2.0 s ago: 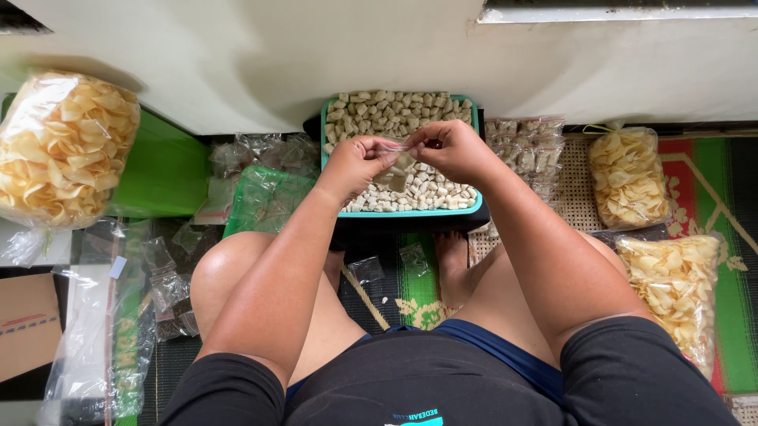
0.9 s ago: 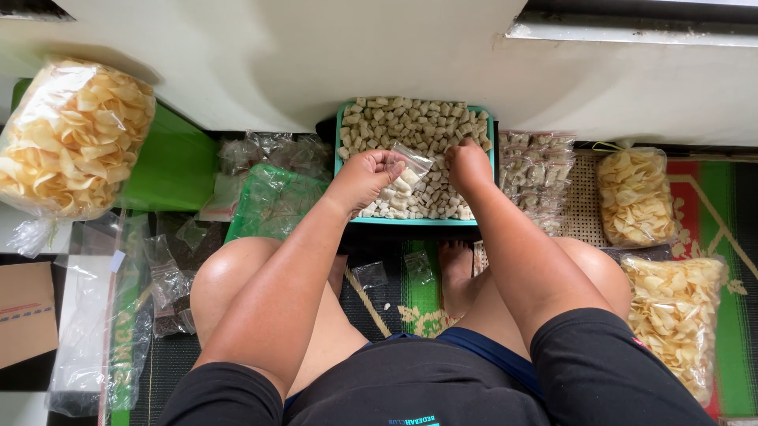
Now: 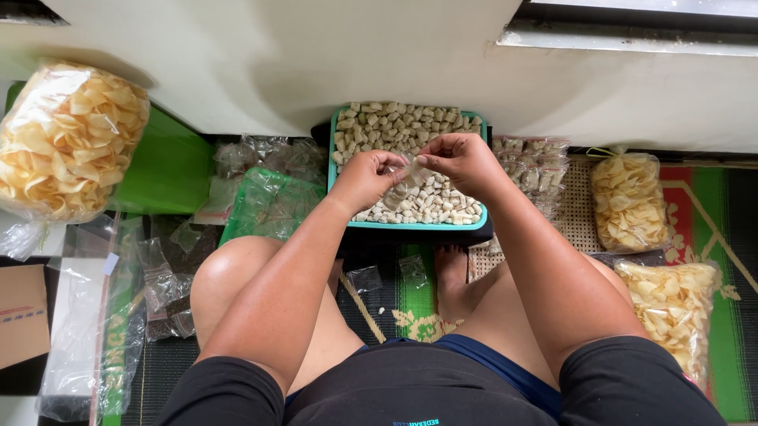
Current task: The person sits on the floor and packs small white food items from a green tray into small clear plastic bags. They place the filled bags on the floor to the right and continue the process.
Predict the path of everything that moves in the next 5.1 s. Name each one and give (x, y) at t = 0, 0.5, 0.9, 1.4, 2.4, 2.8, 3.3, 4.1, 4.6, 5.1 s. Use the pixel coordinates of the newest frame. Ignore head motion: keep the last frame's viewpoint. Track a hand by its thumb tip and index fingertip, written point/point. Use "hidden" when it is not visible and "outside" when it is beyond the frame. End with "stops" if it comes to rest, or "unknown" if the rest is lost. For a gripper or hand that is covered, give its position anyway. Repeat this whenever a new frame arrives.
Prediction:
small clear zip bag: (405, 179) (415, 183) (414, 180) (410, 181) (412, 162) (554, 136) (646, 202) (523, 170) (554, 154) hidden
left hand: (409, 171)/(408, 161) (420, 178)/(418, 169) (420, 165)/(418, 160) (418, 161)/(415, 158) (400, 132)/(403, 141) (398, 186)/(393, 181) (380, 211)/(376, 202) (360, 217)/(361, 211) (377, 211)/(377, 204) (409, 188)/(409, 180)
right hand: (419, 164)/(420, 158) (420, 167)/(424, 166) (417, 163)/(411, 159) (410, 172)/(407, 160) (421, 136)/(423, 137) (587, 107)/(578, 119) (672, 185)/(668, 190) (517, 174)/(514, 173) (542, 161)/(539, 159) (461, 126)/(457, 122)

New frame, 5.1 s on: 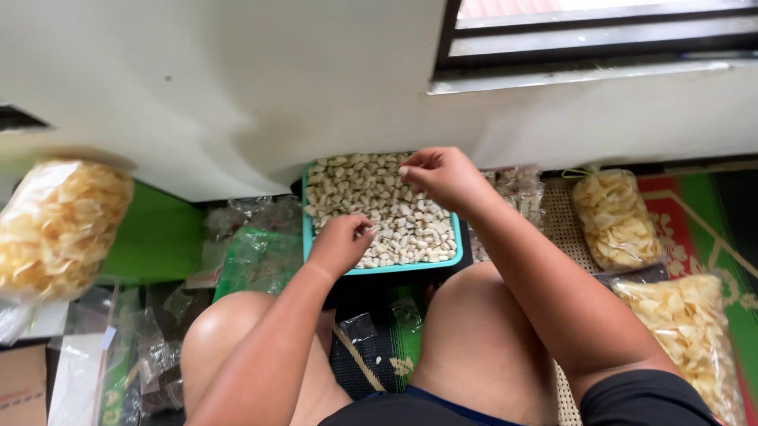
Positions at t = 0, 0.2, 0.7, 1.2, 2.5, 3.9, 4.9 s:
small clear zip bag: hidden hidden hidden hidden (260, 257) (362, 193) (351, 193)
left hand: (373, 234)/(373, 227) (371, 226)/(373, 222) (168, 217)/(171, 231) (233, 308)/(234, 310) (260, 255)/(259, 255) (351, 196)/(351, 195) (319, 180)/(329, 179)
right hand: (402, 173)/(401, 170) (379, 198)/(381, 193) (398, 205)/(393, 196) (405, 215)/(401, 201) (409, 212)/(406, 199) (378, 198)/(383, 192) (374, 197)/(381, 190)

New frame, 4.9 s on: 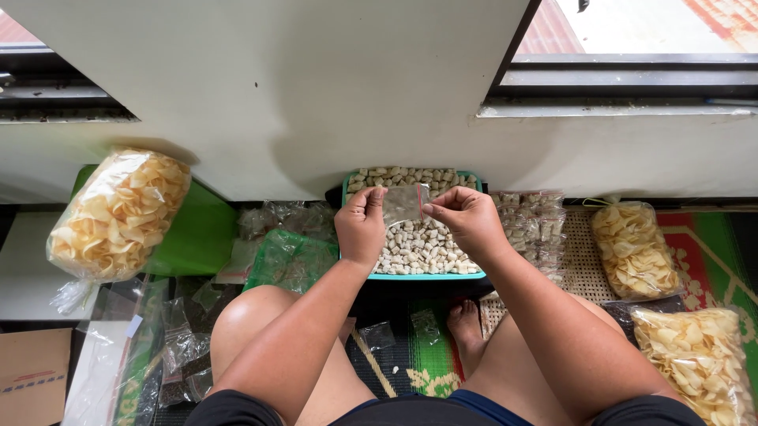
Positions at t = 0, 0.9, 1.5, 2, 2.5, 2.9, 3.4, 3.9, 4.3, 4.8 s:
small clear zip bag: (404, 204) (403, 222) (404, 240) (405, 246) (399, 270) (401, 264) (397, 250) (389, 234) (395, 231) (398, 229)
small white food piece: hidden hidden hidden hidden hidden hidden hidden hidden (469, 234) (428, 216)
left hand: (375, 190)/(383, 190) (381, 202)/(394, 207) (392, 224)/(400, 231) (404, 246)/(385, 207) (416, 287)/(410, 260) (405, 279)/(400, 258) (404, 259)/(395, 251) (398, 242)/(389, 232) (400, 239)/(393, 228) (406, 239)/(396, 225)
right hand: (426, 208)/(432, 203) (422, 242)/(419, 209) (417, 258)/(414, 219) (420, 256)/(411, 227) (409, 281)/(402, 267) (420, 282)/(400, 268) (461, 232)/(442, 217) (471, 249)/(470, 237) (464, 249)/(468, 243) (429, 222)/(433, 215)

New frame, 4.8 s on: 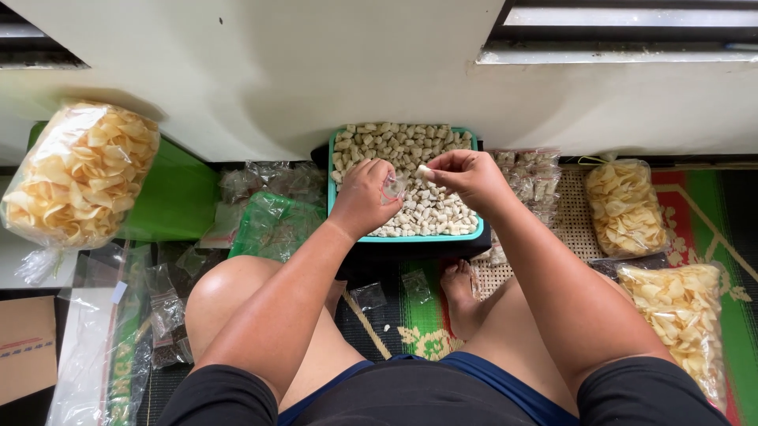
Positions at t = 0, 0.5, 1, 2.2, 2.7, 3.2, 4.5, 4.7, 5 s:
small clear zip bag: (392, 187) (405, 200) (403, 205) (392, 200) (380, 189) (378, 188) (394, 209) (397, 203) (400, 190)
small white food piece: (424, 172) (408, 203) hidden hidden hidden hidden hidden hidden (393, 194)
left hand: (400, 197)/(390, 182) (413, 211)/(405, 194) (400, 216)/(400, 204) (407, 210)/(389, 199) (393, 199)/(375, 185) (393, 198)/(376, 183) (401, 214)/(395, 203) (406, 222)/(400, 181) (392, 187)/(393, 179)
right hand: (426, 178)/(430, 171) (407, 205)/(410, 196) (392, 214)/(394, 212) (408, 205)/(389, 207) (459, 184)/(461, 179) (455, 188)/(460, 186) (392, 215)/(391, 210) (387, 216)/(390, 210) (406, 197)/(403, 186)

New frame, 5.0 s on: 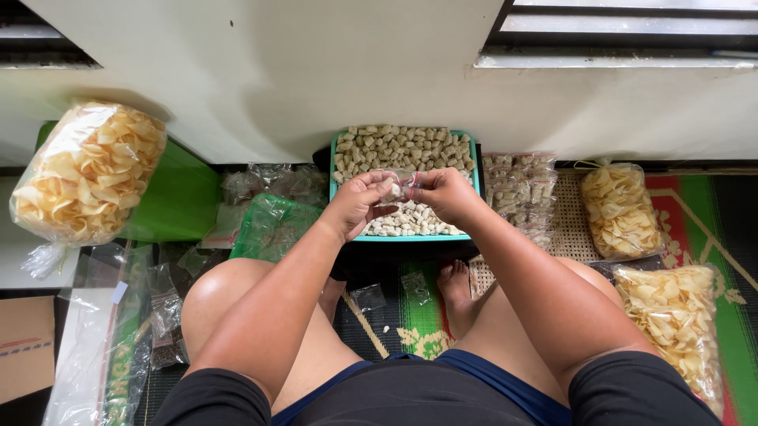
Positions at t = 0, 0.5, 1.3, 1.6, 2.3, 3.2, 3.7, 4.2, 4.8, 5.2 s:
small clear zip bag: (400, 187) (401, 180) (397, 180) (395, 183) (377, 168) (382, 167) (393, 175) (393, 174) (395, 169) (399, 167)
small white food piece: (394, 191) (399, 182) (385, 177) (377, 180) (359, 186) (365, 181) hidden hidden hidden hidden
small white food piece: hidden hidden hidden hidden (361, 174) (362, 168) (373, 172) (376, 167) (380, 161) (387, 160)
small white food piece: hidden hidden hidden hidden (431, 184) (414, 152) (411, 168) (406, 171) (399, 169) (402, 167)
left hand: (393, 184)/(394, 176) (398, 186)/(391, 174) (397, 181)/(391, 172) (385, 170)/(384, 172) (349, 164)/(355, 166) (359, 160)/(361, 161) (379, 170)/(375, 164) (382, 169)/(375, 160) (397, 176)/(382, 148) (394, 168)/(387, 146)
right hand: (407, 194)/(404, 183) (410, 188)/(413, 184) (406, 196)/(400, 188) (403, 201)/(398, 194) (432, 193)/(430, 182) (416, 154)/(417, 149) (412, 175)/(412, 164) (411, 175)/(409, 164) (412, 175)/(413, 166) (412, 172)/(416, 164)

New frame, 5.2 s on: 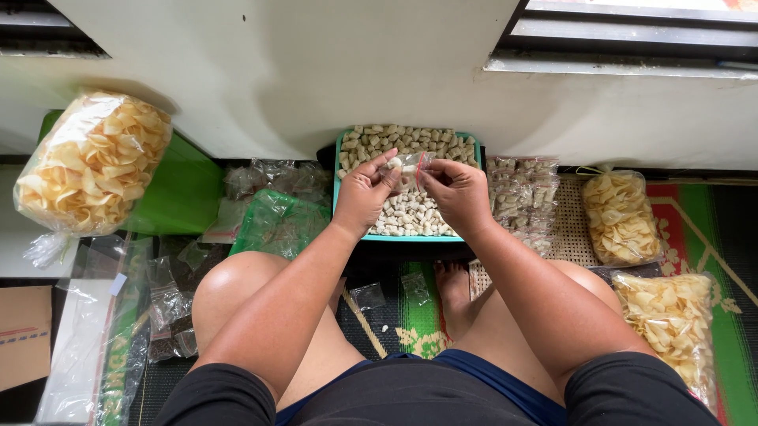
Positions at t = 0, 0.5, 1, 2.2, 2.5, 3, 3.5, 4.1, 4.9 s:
left hand: (401, 170)/(394, 149) (409, 174)/(399, 149) (411, 181)/(396, 148) (404, 174)/(393, 149) (409, 184)/(393, 153) (393, 168)/(396, 166) (390, 167)/(391, 169) (395, 168)/(404, 168) (418, 191)/(419, 180)
right hand: (419, 175)/(423, 167) (416, 181)/(421, 170) (413, 178)/(417, 171) (405, 184)/(409, 174) (408, 186)/(405, 190) (411, 185)/(409, 183) (410, 187)/(409, 189) (418, 180)/(420, 187) (424, 186)/(434, 193)

